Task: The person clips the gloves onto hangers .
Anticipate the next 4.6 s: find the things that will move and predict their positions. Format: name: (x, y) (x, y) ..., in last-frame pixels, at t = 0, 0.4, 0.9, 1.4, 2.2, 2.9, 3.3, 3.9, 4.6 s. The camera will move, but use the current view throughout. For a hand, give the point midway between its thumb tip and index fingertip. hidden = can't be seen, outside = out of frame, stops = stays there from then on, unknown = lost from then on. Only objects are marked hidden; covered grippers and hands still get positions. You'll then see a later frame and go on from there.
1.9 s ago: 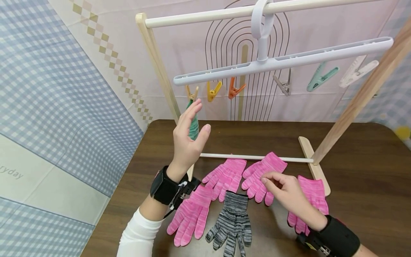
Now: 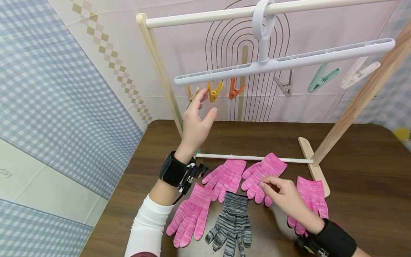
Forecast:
left hand: (213, 98) (213, 94) (215, 89) (216, 86) (219, 85) stops
right hand: (261, 185) (261, 186) (260, 187) (261, 187) (261, 187) (260, 187) (267, 181) (270, 178) (278, 173)

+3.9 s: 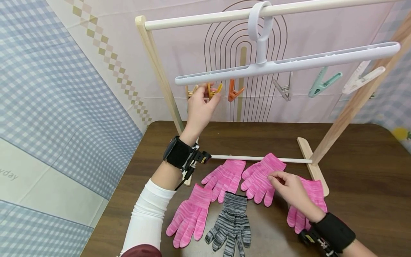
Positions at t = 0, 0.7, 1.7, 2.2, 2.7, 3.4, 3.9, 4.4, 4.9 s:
right hand: (270, 178) (277, 173) (281, 168) (281, 170) (281, 170) (283, 163) stops

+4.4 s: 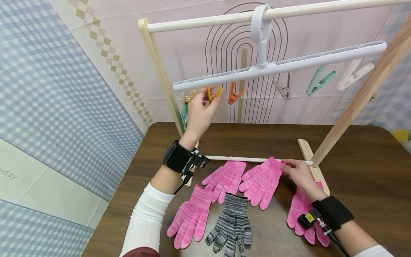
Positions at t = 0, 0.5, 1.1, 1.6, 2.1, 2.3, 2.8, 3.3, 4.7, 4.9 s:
pink knit glove: (262, 181) (262, 181) (262, 179) (264, 180) (262, 178) (261, 177) (257, 172) (256, 171) (252, 172) (251, 172)
yellow clothes clip: (214, 94) (214, 94) (215, 95) (218, 96) (220, 98) (219, 99) (219, 101) (219, 103) stops
right hand: (283, 163) (281, 164) (280, 161) (278, 160) (274, 157) (272, 156) (269, 155) (268, 156) (264, 158) (263, 158)

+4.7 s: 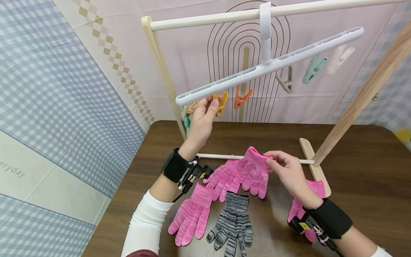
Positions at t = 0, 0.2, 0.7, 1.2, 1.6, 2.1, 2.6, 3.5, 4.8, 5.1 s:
pink knit glove: (254, 171) (253, 170) (251, 169) (247, 168) (244, 165) (246, 163) (243, 160) (236, 153) (232, 148) (231, 148)
right hand: (266, 157) (265, 156) (262, 155) (258, 154) (256, 150) (256, 146) (253, 143) (246, 136) (239, 129) (237, 127)

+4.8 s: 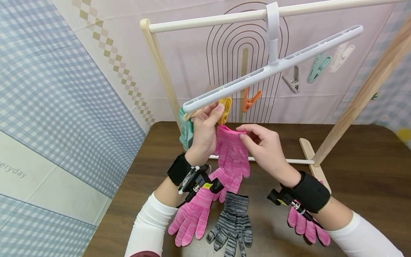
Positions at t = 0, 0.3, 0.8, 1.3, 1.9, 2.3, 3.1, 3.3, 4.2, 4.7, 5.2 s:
pink knit glove: (232, 151) (231, 152) (232, 152) (232, 151) (233, 146) (233, 145) (230, 143) stops
left hand: (223, 102) (223, 102) (222, 102) (223, 102) (223, 102) (224, 103) (222, 105) (222, 106) (220, 112) (216, 121) (216, 129)
right hand: (240, 133) (238, 131) (235, 132) (236, 127) (235, 119) (236, 121) (238, 125) (238, 125) (247, 127) (249, 129) (251, 130)

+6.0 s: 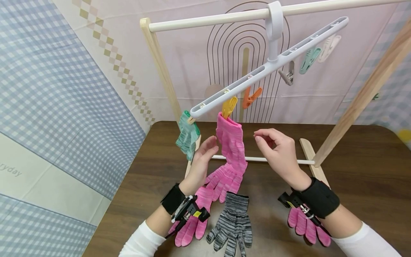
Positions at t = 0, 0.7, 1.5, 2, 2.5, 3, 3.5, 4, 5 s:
left hand: (218, 142) (225, 156) (234, 169) (243, 177) (248, 179) (252, 177) (252, 158) (249, 141) (243, 120)
right hand: (258, 136) (259, 141) (261, 145) (261, 148) (264, 153) (271, 158) (274, 161) (276, 164) (277, 168)

